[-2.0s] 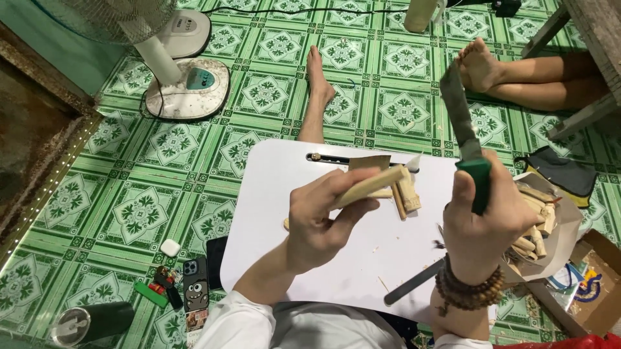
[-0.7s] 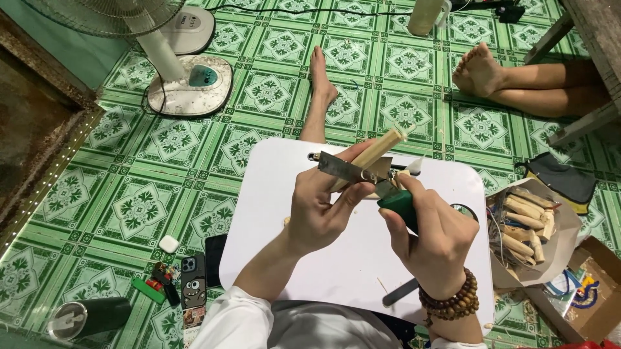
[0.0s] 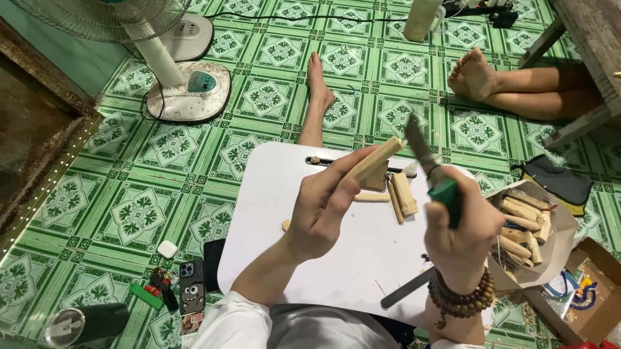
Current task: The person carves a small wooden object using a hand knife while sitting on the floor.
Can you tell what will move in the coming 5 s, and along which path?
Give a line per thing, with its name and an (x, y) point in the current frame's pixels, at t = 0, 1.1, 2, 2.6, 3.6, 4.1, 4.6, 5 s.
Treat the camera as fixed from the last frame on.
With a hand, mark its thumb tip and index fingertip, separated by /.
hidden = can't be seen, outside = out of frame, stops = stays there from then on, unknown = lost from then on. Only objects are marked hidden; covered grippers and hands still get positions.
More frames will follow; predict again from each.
green-handled utility knife: (437, 176) (382, 196) (460, 193) (390, 194) (395, 184) (381, 193) (383, 189) (385, 186)
pale tapered wooden stick: (371, 163) (383, 160) (384, 174) (380, 165) (375, 157) (375, 156) (381, 158) (370, 152)
left hand: (353, 183)/(374, 149) (371, 201)/(374, 153) (373, 198)/(389, 161) (363, 196)/(378, 161) (342, 196)/(379, 144) (354, 198)/(374, 147) (355, 196)/(375, 160) (348, 189)/(366, 146)
right hand: (431, 202)/(435, 172) (375, 205)/(396, 190) (427, 198)/(447, 177) (384, 211)/(402, 183) (394, 206)/(398, 177) (381, 208)/(393, 183) (379, 198)/(401, 176) (381, 198)/(402, 176)

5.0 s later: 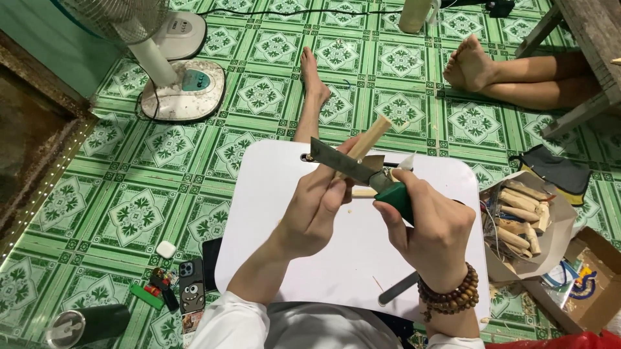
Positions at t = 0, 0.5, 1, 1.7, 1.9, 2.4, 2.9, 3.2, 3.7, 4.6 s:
green-handled utility knife: (379, 181) (400, 170) (405, 166) (383, 181) (387, 179) (452, 166) (409, 179) (437, 156) (388, 172) (374, 187)
pale tapered wooden stick: (363, 146) (383, 161) (371, 157) (372, 152) (373, 154) (384, 166) (379, 165) (367, 157) (333, 155) (331, 171)
left hand: (341, 185)/(359, 141) (359, 192)/(377, 159) (352, 188)/(366, 147) (348, 187)/(366, 146) (350, 187)/(368, 150) (356, 189)/(385, 154) (353, 186)/(376, 159) (352, 173)/(375, 147) (356, 170)/(354, 148) (359, 171)/(347, 186)
right hand: (376, 194)/(396, 170) (396, 184)/(416, 162) (400, 184)/(416, 160) (379, 190)/(401, 170) (382, 189)/(404, 168) (443, 181)/(443, 155) (399, 197)/(415, 171) (442, 182)/(419, 157) (393, 189)/(376, 201) (372, 197)/(374, 226)

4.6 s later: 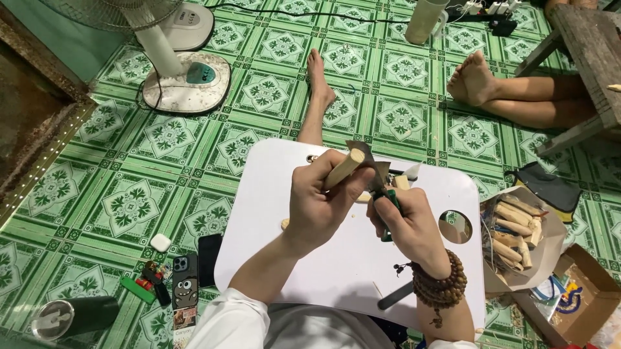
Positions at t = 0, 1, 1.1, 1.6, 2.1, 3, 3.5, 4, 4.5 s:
green-handled utility knife: (381, 189) (407, 191) (403, 198) (401, 209) (398, 198) (422, 177) (394, 189) (413, 185) (403, 187)
pale tapered wooden stick: (343, 170) (352, 160) (358, 168) (367, 199) (359, 188) (355, 154) (364, 160) (362, 166) (364, 168)
left hand: (371, 171)/(357, 186) (371, 178)/(375, 157) (378, 189)/(382, 173) (393, 215)/(391, 212) (389, 202)/(383, 206) (341, 162)/(380, 143) (352, 168)/(386, 151) (347, 166)/(382, 150) (353, 168)/(385, 151)
right hand: (379, 199)/(379, 228) (412, 202)/(385, 205) (409, 211)/(381, 212) (396, 224)/(381, 219) (393, 214)/(374, 211) (432, 201)/(418, 160) (393, 208)/(395, 176) (416, 202)/(413, 173) (405, 205)/(407, 177)

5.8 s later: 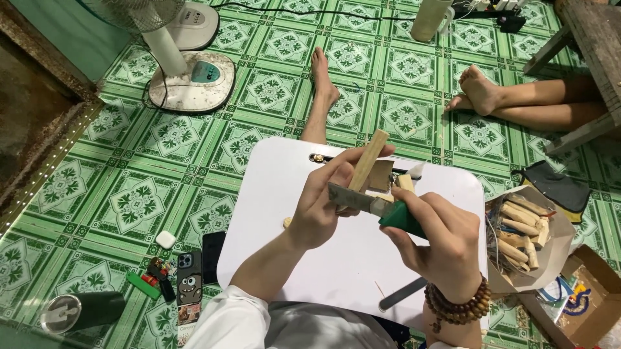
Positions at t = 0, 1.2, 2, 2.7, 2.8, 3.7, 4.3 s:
green-handled utility knife: (382, 208) (392, 199) (398, 193) (388, 195) (383, 199) (386, 198) (393, 188)
pale tapered wooden stick: (366, 164) (380, 178) (385, 178) (377, 169) (368, 166) (375, 169) (381, 167)
left hand: (348, 174)/(374, 149) (367, 195)/(387, 166) (373, 197)/(366, 216) (364, 186)/(383, 156) (357, 184)/(374, 155) (361, 181)/(381, 154) (368, 184)/(385, 160)
right hand: (381, 222)/(396, 191) (391, 210)/(413, 181) (396, 204)/(417, 178) (386, 205)/(407, 179) (382, 208)/(402, 184) (386, 211)/(403, 185) (393, 201)/(414, 176)

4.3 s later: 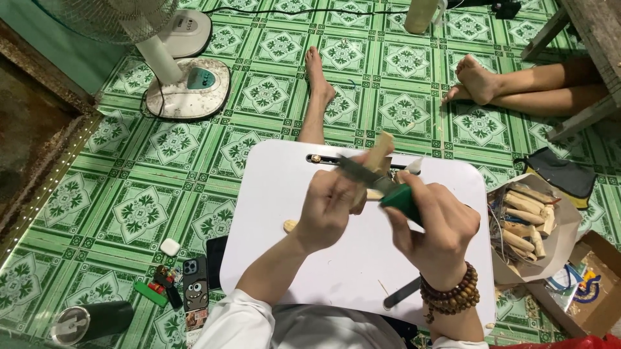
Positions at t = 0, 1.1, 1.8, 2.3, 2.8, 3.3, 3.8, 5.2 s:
green-handled utility knife: (384, 185) (396, 175) (380, 190) (378, 187) (387, 179) (380, 183) (380, 178) (406, 179)
pale tapered wooden stick: (371, 165) (372, 159) (369, 156) (371, 154) (366, 160) (365, 155) (364, 154) (348, 168)
left hand: (359, 183)/(375, 157) (370, 188)/(392, 162) (366, 203)/(379, 148) (369, 198)/(368, 182) (383, 189)/(372, 169) (373, 197)/(372, 150) (372, 186)/(369, 163) (352, 188)/(368, 147)
right hand: (385, 197)/(405, 172) (393, 188)/(410, 165) (382, 204)/(397, 175) (380, 199)/(401, 171) (387, 188)/(411, 163) (381, 196)/(397, 168) (379, 189)/(400, 163) (398, 193)/(415, 170)

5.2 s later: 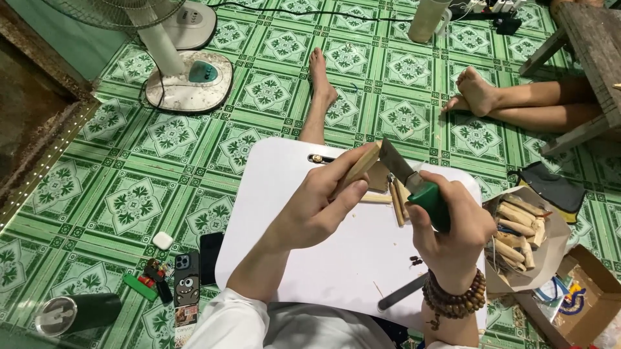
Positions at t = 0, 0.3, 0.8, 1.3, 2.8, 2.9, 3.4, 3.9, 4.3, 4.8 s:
green-handled utility knife: (414, 183) (402, 184) (382, 195) (383, 186) (377, 199) (377, 196) (390, 182) (441, 174) (391, 191) (386, 198)
left hand: (361, 189)/(379, 149) (366, 195)/(386, 156) (369, 205)/(374, 188) (367, 194)/(370, 171) (368, 214)/(365, 206) (367, 209)/(363, 202) (381, 191)/(361, 183) (384, 208)/(355, 198) (374, 218)/(377, 199) (378, 209)/(364, 193)
right hand: (406, 197)/(423, 175) (399, 199)/(414, 174) (383, 207)/(402, 179) (384, 194)/(405, 172) (379, 212)/(394, 184) (380, 207)/(397, 180) (391, 191)/(414, 168) (431, 185)/(450, 165) (393, 206)/(404, 177) (387, 209)/(402, 183)

